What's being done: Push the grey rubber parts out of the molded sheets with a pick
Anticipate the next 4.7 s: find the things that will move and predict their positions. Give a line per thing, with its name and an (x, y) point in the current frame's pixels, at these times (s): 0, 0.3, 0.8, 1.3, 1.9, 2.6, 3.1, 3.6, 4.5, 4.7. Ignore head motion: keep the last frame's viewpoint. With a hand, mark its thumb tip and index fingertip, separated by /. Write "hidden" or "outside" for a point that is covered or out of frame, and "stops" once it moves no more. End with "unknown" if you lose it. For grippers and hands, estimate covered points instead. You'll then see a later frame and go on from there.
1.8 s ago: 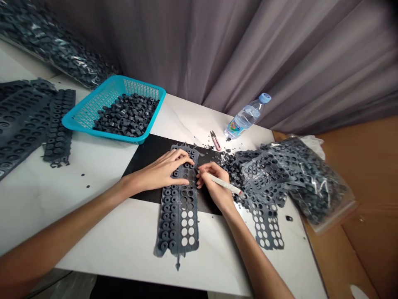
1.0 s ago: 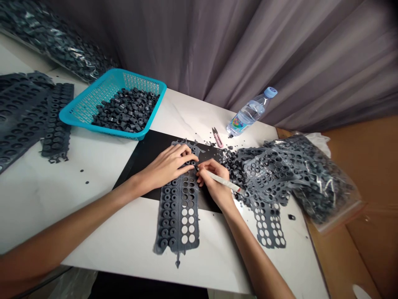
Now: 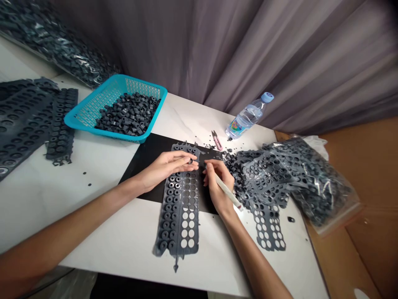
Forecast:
white pen-shaped pick: (226, 189) (206, 195) (240, 177) (221, 198) (223, 201) (177, 128) (181, 163) (191, 149) (213, 199) (215, 202)
grey molded rubber sheet: (180, 201) (180, 201) (181, 201) (180, 202) (181, 176) (171, 170) (168, 173) (183, 161) stops
left hand: (191, 159)/(197, 158) (199, 164)/(200, 164) (189, 166)/(190, 148) (184, 157)/(182, 151) (162, 147)/(156, 142) (165, 186)/(151, 189) (153, 180)/(152, 174) (180, 170)/(182, 160) (175, 190)/(182, 188) (175, 189)/(182, 186)
right hand: (209, 165)/(206, 164) (196, 173)/(192, 165) (241, 161)/(238, 158) (225, 172)/(222, 162) (221, 186)/(221, 186) (188, 126)/(179, 126) (184, 157)/(187, 157) (199, 142)/(198, 142) (187, 188)/(189, 190) (190, 187)/(191, 189)

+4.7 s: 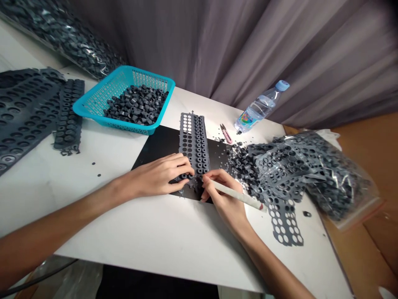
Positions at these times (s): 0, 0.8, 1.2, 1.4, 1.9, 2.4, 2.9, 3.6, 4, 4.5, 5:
white pen-shaped pick: (232, 193) (227, 193) (224, 196) (224, 197) (231, 194) (229, 199) (255, 186) (231, 199) (220, 197) stops
small grey rubber ring: hidden hidden (194, 178) (188, 148) (191, 165) (203, 173) hidden hidden hidden hidden hidden
small grey rubber ring: hidden hidden hidden hidden hidden hidden hidden hidden (188, 180) (188, 180) (172, 137)
left hand: (188, 180)/(194, 177) (189, 180)/(193, 179) (190, 180)/(192, 183) (185, 148)/(187, 150) (192, 163)/(196, 162) (205, 180)/(205, 165) (192, 169)/(193, 167) (181, 178)/(189, 178) (181, 180)/(187, 181) (184, 180)/(187, 179) (173, 134)/(173, 135)
right hand: (204, 178)/(204, 180) (202, 180)/(200, 182) (200, 183)/(199, 185) (199, 183)/(198, 185) (206, 177)/(203, 180) (208, 175)/(204, 174) (243, 162)/(240, 161) (205, 178)/(204, 179) (195, 183)/(194, 184) stops

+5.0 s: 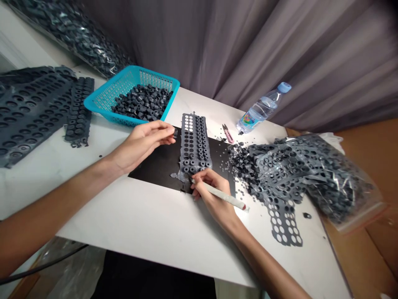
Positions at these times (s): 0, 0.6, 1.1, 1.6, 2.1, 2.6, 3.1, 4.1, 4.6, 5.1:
white pen-shaped pick: (220, 194) (231, 196) (231, 202) (225, 203) (225, 207) (261, 174) (267, 177) (221, 193) (238, 194) (233, 187)
grey molded rubber sheet: (195, 149) (195, 149) (195, 149) (195, 149) (195, 149) (196, 150) (197, 153) (197, 155) (203, 157) (202, 157)
small grey rubber ring: (175, 133) (190, 162) (194, 164) (195, 168) (196, 172) hidden hidden hidden hidden hidden
left hand: (176, 129)/(176, 131) (190, 159)/(196, 158) (192, 162)/(197, 161) (194, 165)/(202, 167) (198, 167)/(203, 172) (191, 172)/(194, 161) (189, 178)/(194, 170) (192, 167)/(191, 161) (212, 131)/(213, 117) (210, 124)/(206, 118)
right hand: (195, 178)/(194, 181) (210, 170)/(207, 171) (210, 171)/(206, 168) (205, 176)/(204, 170) (203, 179)/(197, 174) (261, 158)/(257, 159) (268, 156)/(265, 154) (210, 169)/(212, 166) (224, 169)/(220, 166) (222, 166)/(219, 159)

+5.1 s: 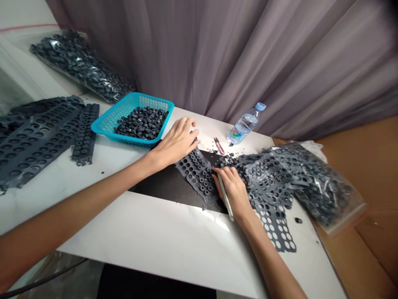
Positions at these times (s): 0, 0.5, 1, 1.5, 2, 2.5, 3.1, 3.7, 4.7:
white pen-shaped pick: (225, 196) (225, 198) (237, 193) (238, 203) (235, 204) (235, 204) (233, 209) (242, 204) (240, 205)
grey molded rubber sheet: (195, 169) (168, 177) (165, 173) (168, 175) (166, 175) (166, 175) stops
small grey rubber ring: hidden hidden hidden hidden (203, 188) (203, 188) (200, 157) (206, 185) (205, 183)
left hand: (200, 140)/(197, 135) (157, 157)/(149, 153) (150, 159)/(141, 154) (199, 187)/(206, 188) (199, 189)/(205, 188) (201, 188)/(204, 188) (200, 159)/(199, 160) (205, 181)/(212, 182) (205, 180)/(213, 181)
right hand: (214, 176)/(211, 170) (213, 177)/(210, 172) (221, 170)/(214, 166) (214, 193)/(214, 194) (211, 192)/(211, 192) (211, 191)/(211, 192) (212, 196)/(210, 196) (218, 185)/(217, 187) (217, 187)/(215, 189)

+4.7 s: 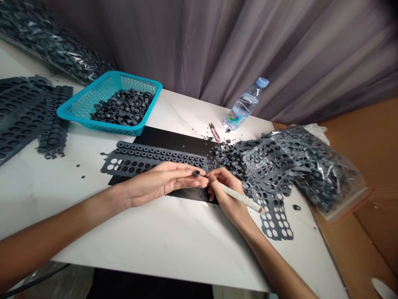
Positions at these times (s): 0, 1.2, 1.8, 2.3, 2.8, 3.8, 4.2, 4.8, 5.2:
white pen-shaped pick: (236, 195) (235, 197) (236, 197) (235, 196) (234, 196) (233, 197) (233, 199) (227, 195) (226, 195)
small grey rubber ring: (196, 174) (194, 172) (193, 171) (194, 173) (195, 175) (204, 160) hidden hidden hidden
left hand: (195, 170)/(205, 171) (189, 165)/(203, 169) (192, 165)/(205, 167) (193, 171)/(207, 170) (193, 173)/(207, 172) (209, 163)/(214, 157) (242, 136)/(255, 144) (189, 180)/(197, 176) (188, 180)/(196, 179)
right hand: (210, 177)/(209, 179) (210, 176)/(208, 179) (210, 175)/(208, 180) (209, 175)/(208, 179) (209, 176)/(208, 180) (209, 177)/(207, 180) (209, 177)/(207, 180) (200, 183)/(200, 184) (199, 182)/(199, 183)

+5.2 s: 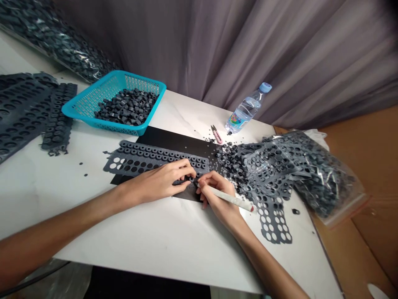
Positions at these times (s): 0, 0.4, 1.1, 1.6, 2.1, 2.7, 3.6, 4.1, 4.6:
white pen-shaped pick: (227, 197) (225, 200) (235, 196) (233, 197) (231, 203) (238, 197) (231, 192) (234, 193) (239, 193)
small grey rubber ring: hidden hidden hidden hidden hidden hidden (200, 175) (195, 150) (204, 170)
left hand: (190, 182)/(197, 180) (193, 172)/(195, 177) (195, 169)/(201, 169) (196, 172)/(202, 172) (203, 157)/(202, 153) (210, 161)/(211, 163) (200, 178)/(202, 176) (196, 145)/(197, 145) (204, 164)/(211, 166)
right hand: (201, 183)/(201, 185) (200, 184)/(200, 189) (210, 175)/(209, 179) (208, 176)/(207, 181) (206, 180)/(204, 183) (213, 177)/(211, 180) (207, 178)/(206, 180) (209, 177)/(207, 179) (214, 172)/(212, 177)

